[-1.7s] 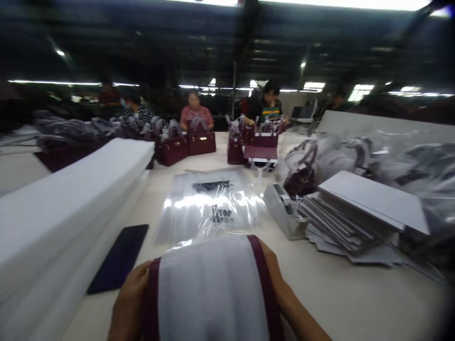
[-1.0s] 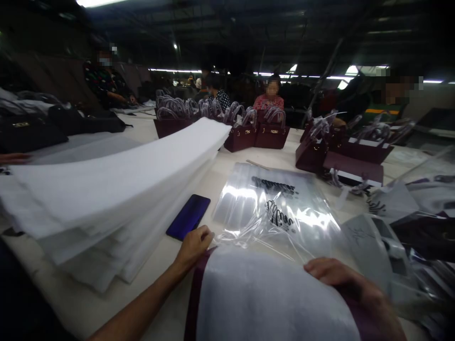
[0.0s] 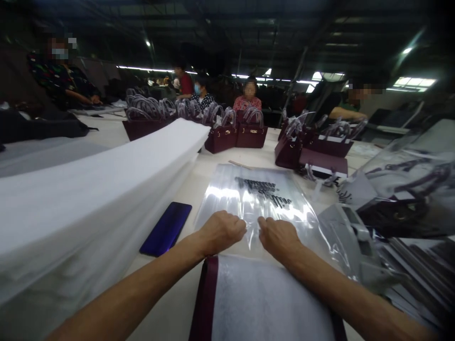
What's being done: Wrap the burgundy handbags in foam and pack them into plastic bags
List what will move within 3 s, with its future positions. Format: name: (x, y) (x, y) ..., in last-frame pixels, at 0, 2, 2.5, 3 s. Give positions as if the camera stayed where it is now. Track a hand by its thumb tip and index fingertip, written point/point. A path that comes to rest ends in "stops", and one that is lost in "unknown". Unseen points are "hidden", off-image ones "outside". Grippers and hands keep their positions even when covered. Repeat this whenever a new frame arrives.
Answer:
burgundy handbag wrapped in white foam: (267, 305) (267, 305) (267, 305) (276, 326)
clear plastic bag with black print: (259, 206) (275, 198) (280, 204) (266, 225)
right hand: (264, 231)/(264, 228) (339, 261)/(355, 285) (338, 316)/(340, 324) (339, 297)/(339, 286)

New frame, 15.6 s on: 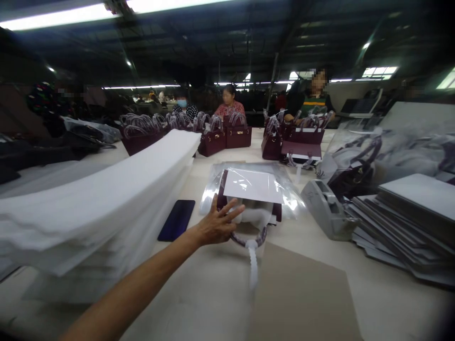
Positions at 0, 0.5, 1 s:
burgundy handbag wrapped in white foam: (249, 204) (260, 193) (264, 192)
clear plastic bag with black print: (252, 190) (263, 186) (266, 185)
white cardboard sheet: (252, 186) (263, 172) (266, 171)
white cardboard sheet with brown back: (275, 264) (306, 262) (276, 235)
left hand: (231, 231)/(233, 228) (256, 216)/(251, 209) (259, 217)/(252, 210)

